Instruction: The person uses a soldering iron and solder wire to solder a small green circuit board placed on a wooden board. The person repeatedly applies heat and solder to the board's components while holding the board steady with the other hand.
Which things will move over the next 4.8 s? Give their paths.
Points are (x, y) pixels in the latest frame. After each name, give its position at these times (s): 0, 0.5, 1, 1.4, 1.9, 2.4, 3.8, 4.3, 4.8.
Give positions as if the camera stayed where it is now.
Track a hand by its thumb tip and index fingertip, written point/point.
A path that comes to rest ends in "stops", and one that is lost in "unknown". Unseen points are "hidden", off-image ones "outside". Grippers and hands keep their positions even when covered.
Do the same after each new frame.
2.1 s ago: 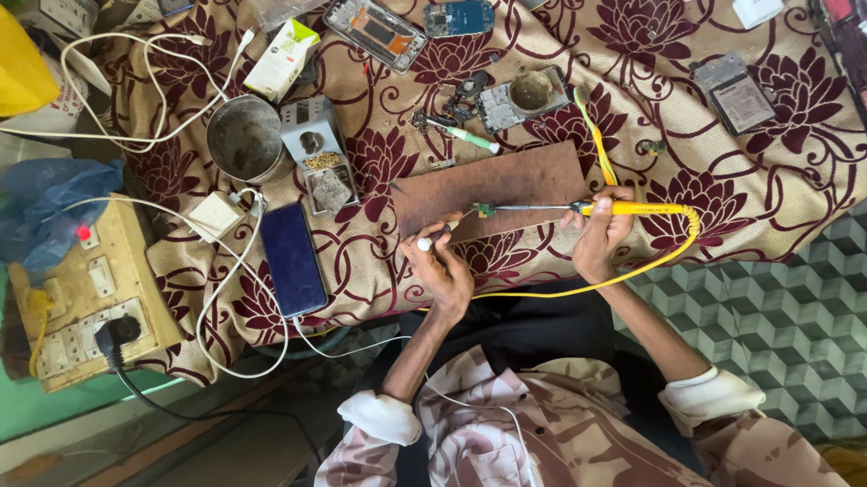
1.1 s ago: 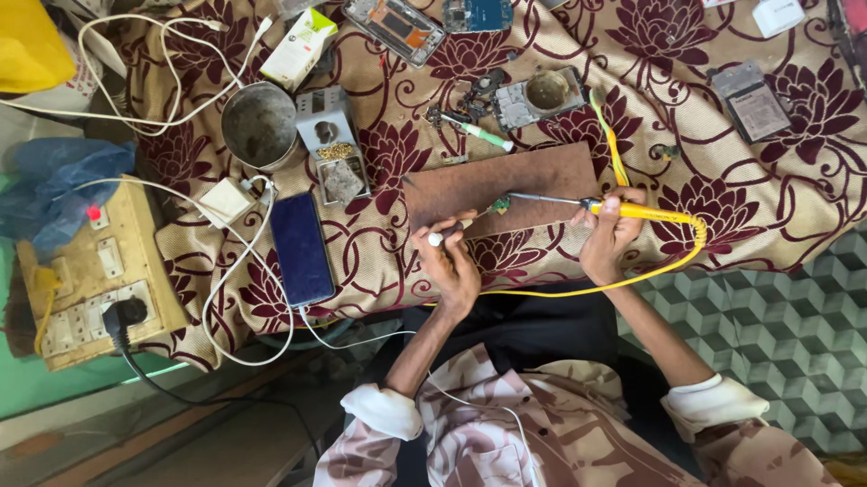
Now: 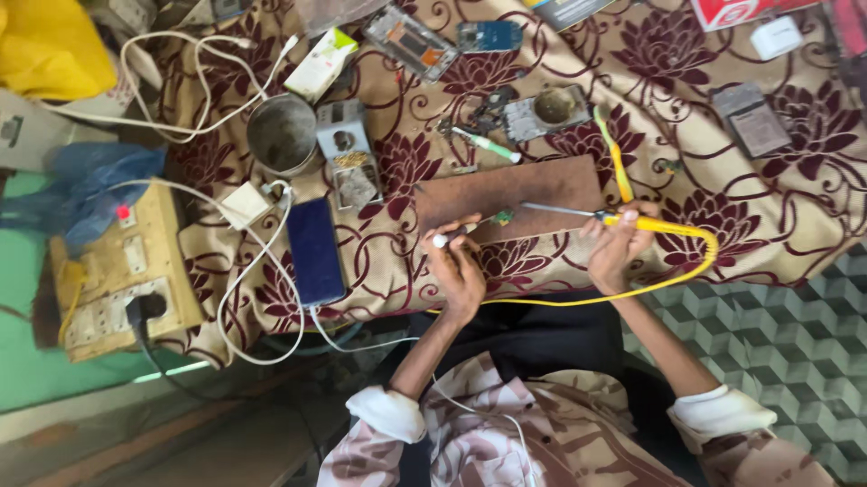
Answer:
yellow soldering iron: (616, 219) (601, 216) (602, 221) (601, 220) (604, 220) (601, 224) (604, 234) (592, 226) (581, 194)
right hand: (633, 211)/(627, 210) (610, 212)/(605, 208) (616, 211)/(610, 212) (614, 210)/(607, 211) (622, 209)/(610, 210) (616, 213)/(609, 216) (614, 224)/(612, 227) (598, 212)/(600, 218) (575, 184)/(581, 191)

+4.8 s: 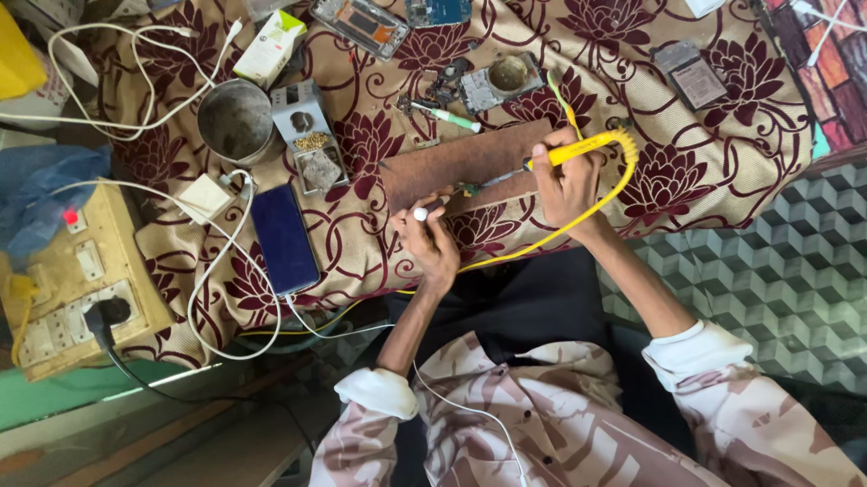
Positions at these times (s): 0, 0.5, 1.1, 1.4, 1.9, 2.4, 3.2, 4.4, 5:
yellow soldering iron: (543, 160) (565, 209) (562, 199) (560, 194) (559, 201) (549, 210) (546, 207) (548, 207) (534, 178)
small white-capped screwdriver: (438, 204) (432, 205) (422, 212) (418, 204) (425, 181) (411, 196) (416, 202) (422, 204) (432, 204)
left hand: (434, 207)/(438, 200) (427, 208)/(435, 200) (417, 216)/(417, 206) (414, 212)/(413, 200) (422, 186)/(425, 185) (402, 197)/(406, 190) (409, 206)/(412, 196) (419, 209)/(427, 204) (426, 208)/(434, 205)
right hand: (537, 151)/(543, 158) (568, 202)/(570, 197) (569, 196)/(570, 191) (567, 196)/(571, 190) (565, 207)/(569, 199) (559, 211)/(559, 203) (555, 201)/(550, 202) (552, 200)/(560, 203) (527, 169)/(538, 187)

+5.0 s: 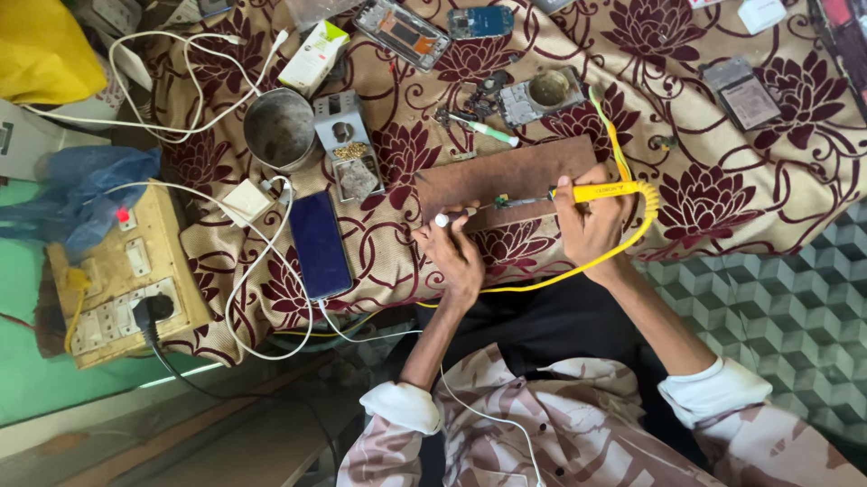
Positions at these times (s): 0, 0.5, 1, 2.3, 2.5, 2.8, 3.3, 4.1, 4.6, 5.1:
yellow soldering iron: (569, 193) (573, 197) (611, 92) (585, 89) (591, 93) (627, 111) (596, 195) (588, 217) stops
right hand: (561, 184)/(572, 203) (569, 187)/(576, 202) (616, 79)/(616, 88) (576, 81)/(580, 93) (585, 81)/(592, 95) (644, 107)/(631, 106) (606, 199)/(594, 189) (597, 215)/(590, 212) stops

